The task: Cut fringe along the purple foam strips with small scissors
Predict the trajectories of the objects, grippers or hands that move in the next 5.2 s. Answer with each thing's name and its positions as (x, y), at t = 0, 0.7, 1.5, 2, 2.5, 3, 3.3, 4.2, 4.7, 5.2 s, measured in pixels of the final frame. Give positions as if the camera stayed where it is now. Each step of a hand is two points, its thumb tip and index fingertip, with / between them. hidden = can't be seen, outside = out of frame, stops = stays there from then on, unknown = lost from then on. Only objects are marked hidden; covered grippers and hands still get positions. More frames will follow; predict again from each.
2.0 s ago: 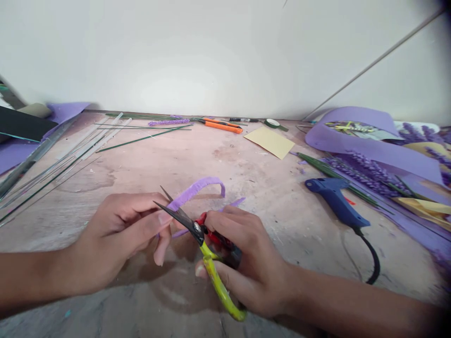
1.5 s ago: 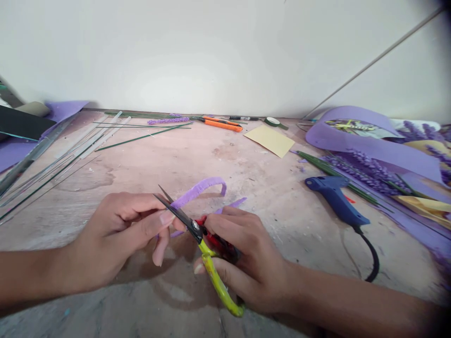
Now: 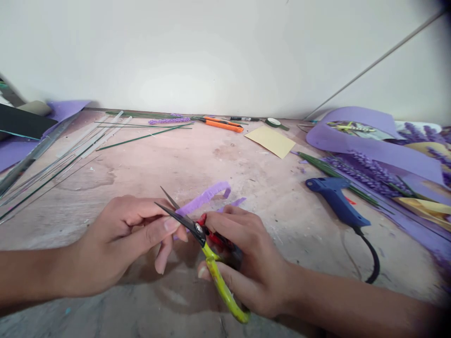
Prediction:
narrow purple foam strip: (197, 202) (191, 189) (197, 199) (187, 185) (192, 192) (195, 193) (187, 183) (195, 195) (188, 184) (193, 192)
left hand: (177, 218)/(179, 247) (172, 210)/(165, 250) (177, 221)/(180, 248) (171, 209)/(167, 247) (172, 216)/(180, 238) (175, 220)/(176, 245) (171, 210)/(168, 246) (174, 222)/(176, 249) (171, 211)/(160, 252) (175, 217)/(179, 245)
right hand: (191, 262)/(215, 256) (188, 260)/(220, 254) (190, 265)/(220, 259) (193, 264)/(217, 255) (190, 261)/(220, 259) (192, 260)/(224, 260) (189, 260)/(220, 254) (191, 267)/(217, 260) (189, 265)/(223, 255) (192, 263)/(223, 259)

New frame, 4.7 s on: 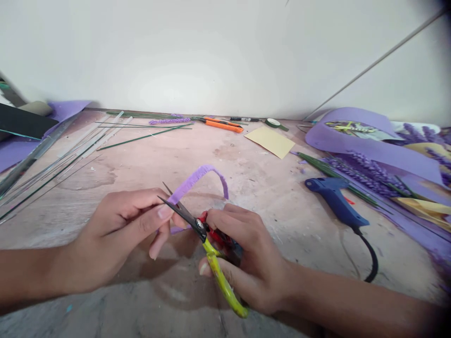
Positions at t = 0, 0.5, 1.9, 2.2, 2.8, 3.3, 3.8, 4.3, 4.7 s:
narrow purple foam strip: (188, 183) (194, 191) (194, 190) (196, 199) (193, 187) (195, 190) (197, 196) (196, 190) (197, 190)
left hand: (172, 209)/(160, 250) (176, 215)/(180, 243) (173, 214)/(170, 244) (176, 219)/(181, 248) (171, 210)/(162, 250) (173, 213)/(170, 242) (175, 221)/(179, 248) (171, 212)/(167, 250) (172, 214)/(175, 245)
right hand: (190, 263)/(222, 253) (192, 260)/(223, 257) (194, 260)/(222, 257) (188, 266)/(219, 257) (187, 259)/(221, 253) (193, 253)/(224, 257) (191, 268)/(224, 258) (187, 262)/(218, 253) (190, 255)/(222, 255)

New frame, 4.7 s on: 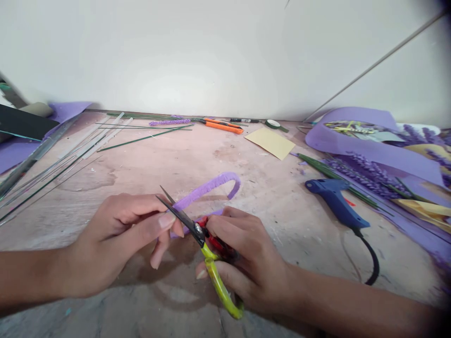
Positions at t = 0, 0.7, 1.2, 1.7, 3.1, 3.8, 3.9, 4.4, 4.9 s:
left hand: (172, 216)/(175, 247) (171, 214)/(176, 245) (173, 218)/(184, 240) (175, 222)/(173, 257) (173, 215)/(178, 249) (172, 214)/(174, 248) (174, 218)/(176, 251) (171, 214)/(180, 240) (172, 214)/(179, 243)
right hand: (190, 257)/(222, 257) (190, 264)/(220, 256) (190, 257)/(219, 255) (190, 270)/(218, 258) (189, 264)/(221, 256) (191, 258)/(222, 259) stops

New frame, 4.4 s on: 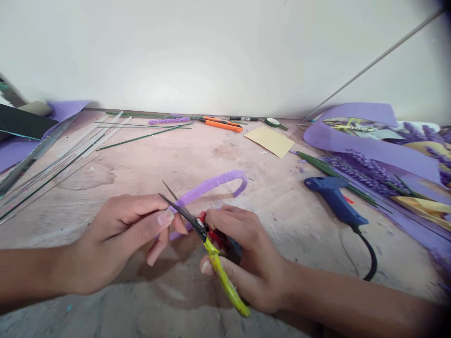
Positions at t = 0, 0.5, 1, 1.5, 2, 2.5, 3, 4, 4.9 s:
left hand: (170, 211)/(179, 237) (171, 211)/(178, 240) (177, 215)/(181, 241) (173, 210)/(168, 248) (173, 217)/(181, 241) (178, 221)/(179, 246) (174, 214)/(179, 240) unknown
right hand: (190, 256)/(224, 253) (191, 257)/(221, 254) (194, 257)/(224, 255) (190, 260)/(216, 253) (194, 264)/(223, 257) (195, 266)/(224, 258) (187, 261)/(212, 254) (193, 262)/(221, 254) (192, 264)/(221, 256)

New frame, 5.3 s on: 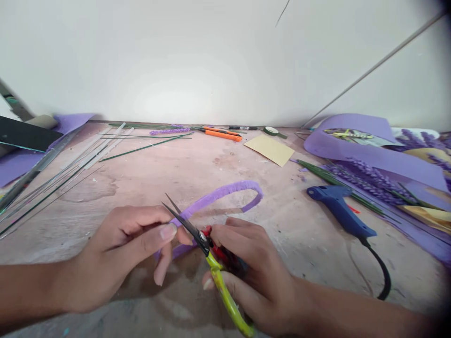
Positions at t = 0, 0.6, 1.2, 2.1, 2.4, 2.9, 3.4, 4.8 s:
left hand: (174, 226)/(166, 266) (175, 225)/(164, 268) (177, 229)/(180, 254) (174, 228)/(165, 272) (176, 233)/(178, 262) (173, 229)/(165, 273) (175, 229)/(175, 260) (177, 229)/(169, 263)
right hand: (197, 270)/(226, 272) (196, 270)/(223, 269) (197, 269)/(225, 272) (194, 270)/(223, 271) (193, 273)/(219, 272) (190, 279)/(219, 271) (197, 267)/(223, 271) (193, 271)/(219, 271)

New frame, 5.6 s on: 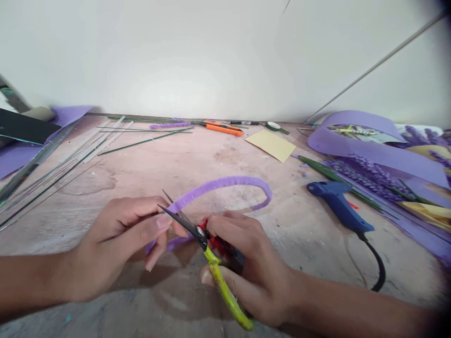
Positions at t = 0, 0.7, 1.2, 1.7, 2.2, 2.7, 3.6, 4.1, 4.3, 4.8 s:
narrow purple foam strip: (191, 195) (197, 201) (196, 195) (195, 197) (196, 199) (188, 195) (186, 195) (185, 196) (189, 199) (183, 191)
left hand: (173, 216)/(162, 254) (176, 222)/(169, 258) (174, 218)/(173, 249) (174, 222)/(157, 263) (178, 227)/(178, 255) (175, 218)/(162, 258) (173, 218)/(172, 249) (174, 219)/(170, 253) (176, 221)/(177, 252) (172, 214)/(164, 251)

